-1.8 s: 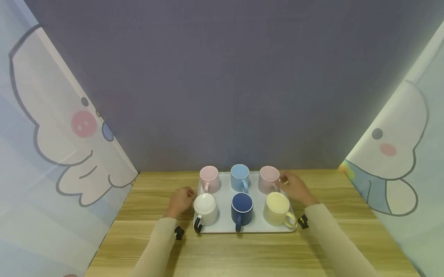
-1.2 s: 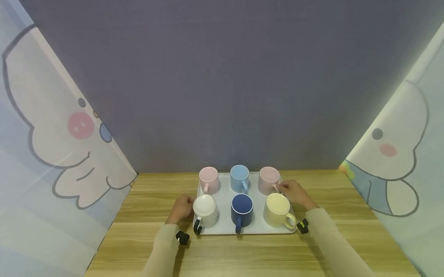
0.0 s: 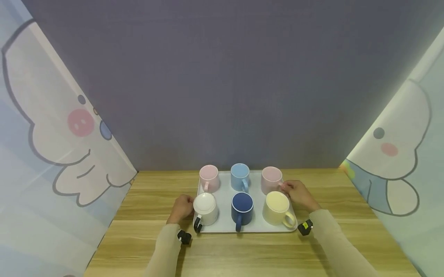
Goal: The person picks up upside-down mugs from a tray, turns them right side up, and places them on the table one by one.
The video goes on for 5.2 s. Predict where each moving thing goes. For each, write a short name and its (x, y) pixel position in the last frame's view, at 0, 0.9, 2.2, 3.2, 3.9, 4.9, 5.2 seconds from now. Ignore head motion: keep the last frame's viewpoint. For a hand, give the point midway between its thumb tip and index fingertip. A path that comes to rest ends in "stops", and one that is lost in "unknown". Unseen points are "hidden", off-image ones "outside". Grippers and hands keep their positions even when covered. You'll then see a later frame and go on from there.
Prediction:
pink mug: (271, 180) (270, 168) (266, 164) (251, 163) (243, 167) (210, 160) (198, 160)
left hand: (190, 209) (190, 209) (190, 209) (228, 182) (236, 182) (205, 177) (192, 176)
right hand: (284, 191) (284, 180) (279, 179) (262, 179) (255, 184) (291, 189) (295, 199)

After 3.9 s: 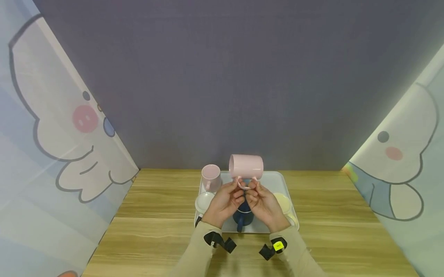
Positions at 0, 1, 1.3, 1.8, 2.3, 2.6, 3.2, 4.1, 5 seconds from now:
pink mug: (246, 167) (215, 159) (203, 159) (186, 164) (187, 172) (189, 174) (189, 170) stops
left hand: (239, 182) (208, 176) (195, 175) (179, 177) (181, 184) (183, 185) (183, 181) (198, 185) (206, 190)
right hand: (257, 184) (293, 190) (297, 201) (294, 207) stops

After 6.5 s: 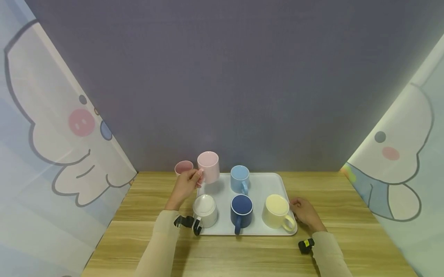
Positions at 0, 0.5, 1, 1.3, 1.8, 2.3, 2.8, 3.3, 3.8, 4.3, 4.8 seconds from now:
pink mug: (209, 167) (213, 165) (219, 164) (217, 163) (218, 164) (223, 163) (228, 164) (237, 166) (239, 166) (244, 162) (270, 158)
left hand: (200, 177) (204, 176) (208, 175) (207, 175) (208, 175) (213, 176) (220, 178) (229, 180) (232, 181) (237, 182) (196, 185)
right hand: (293, 209) (293, 209) (293, 209) (292, 209) (292, 209) (294, 204) (264, 188) (248, 181) (251, 182) (254, 180) (279, 179)

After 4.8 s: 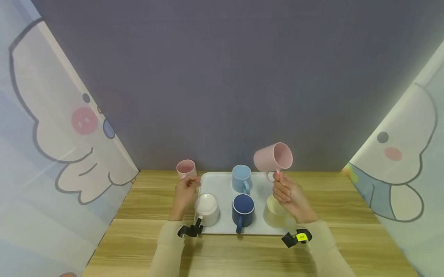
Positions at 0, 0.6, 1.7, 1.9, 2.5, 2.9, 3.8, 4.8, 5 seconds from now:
pink mug: (273, 158) (297, 169) (300, 176) stops
yellow mug: (275, 212) (275, 212) (275, 212) (275, 212) (275, 212) (275, 212) (275, 208) (269, 180) (268, 177)
left hand: (198, 184) (193, 203) stops
right hand: (281, 178) (303, 183) (304, 188) (305, 189) (297, 205) (293, 219) (293, 224) (286, 194) (284, 190)

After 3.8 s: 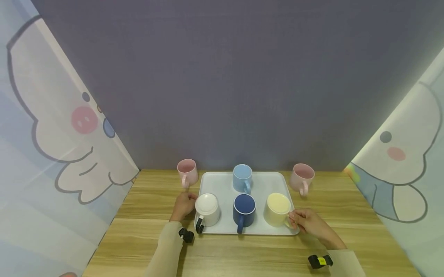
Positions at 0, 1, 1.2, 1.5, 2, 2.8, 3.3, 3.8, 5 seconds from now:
yellow mug: (277, 209) (272, 182) (271, 179) (269, 176) (267, 171) (268, 165) (266, 165) (262, 164) (247, 166)
left hand: (194, 204) (194, 204) (194, 203) (194, 204) (194, 204) (194, 203) (194, 204) (211, 180) (242, 184)
right hand: (294, 224) (287, 194) (286, 190) (283, 187) (282, 183) (281, 182) (280, 181) (275, 181) (258, 184)

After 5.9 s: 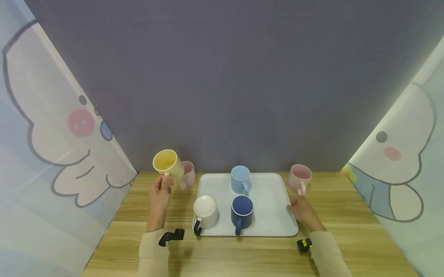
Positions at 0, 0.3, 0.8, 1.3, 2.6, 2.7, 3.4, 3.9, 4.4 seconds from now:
yellow mug: (169, 165) (160, 170) (164, 178) (166, 181) stops
white mug with black handle: (205, 212) (205, 212) (205, 212) (205, 212) (205, 212) (205, 212) (205, 212) (207, 209) (209, 202)
left hand: (166, 180) (156, 184) (159, 190) (162, 193) (162, 190) (161, 190) (190, 219) (200, 226) (201, 216)

